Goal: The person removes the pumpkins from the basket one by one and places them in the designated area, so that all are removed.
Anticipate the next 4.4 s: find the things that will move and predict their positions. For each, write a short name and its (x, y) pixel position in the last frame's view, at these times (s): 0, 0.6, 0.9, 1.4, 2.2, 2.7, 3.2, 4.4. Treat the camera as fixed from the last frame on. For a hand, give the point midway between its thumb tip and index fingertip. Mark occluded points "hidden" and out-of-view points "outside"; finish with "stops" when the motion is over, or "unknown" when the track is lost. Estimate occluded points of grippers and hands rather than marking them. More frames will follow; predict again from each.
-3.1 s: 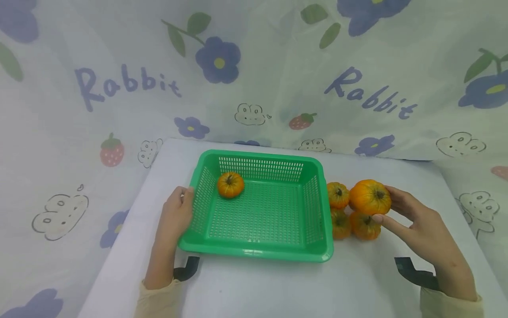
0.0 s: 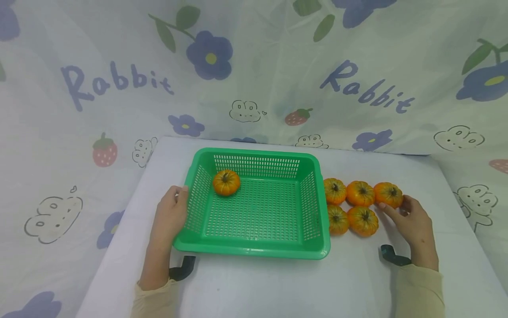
right hand: (395, 201) (396, 201) (397, 201) (403, 197) (349, 188) (279, 178) (226, 171) (222, 186)

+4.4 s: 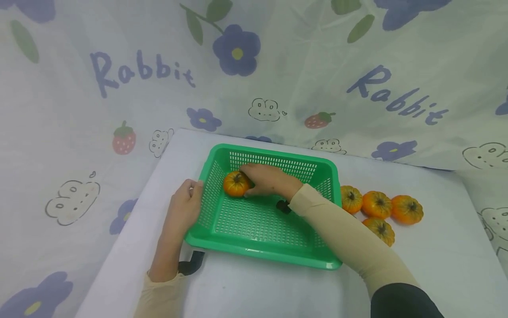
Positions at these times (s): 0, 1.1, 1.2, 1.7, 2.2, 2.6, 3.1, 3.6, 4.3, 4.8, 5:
small orange pumpkin: (236, 184) (235, 185) (235, 185) (235, 185) (236, 186) (236, 186) (235, 187) (242, 195) (336, 201) (405, 214) (409, 217)

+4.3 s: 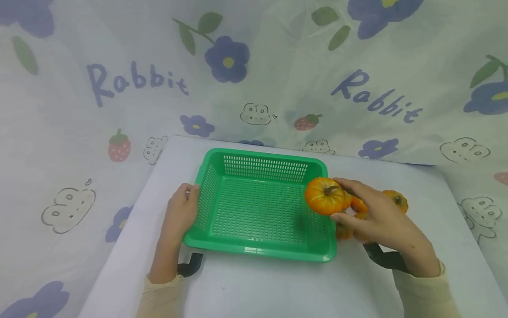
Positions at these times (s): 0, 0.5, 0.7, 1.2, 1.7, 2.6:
small orange pumpkin: (325, 196) (390, 206) (394, 209) (404, 224) (400, 227) (398, 229)
right hand: (331, 199) (395, 210) (401, 216) (413, 229) (407, 231) (406, 233)

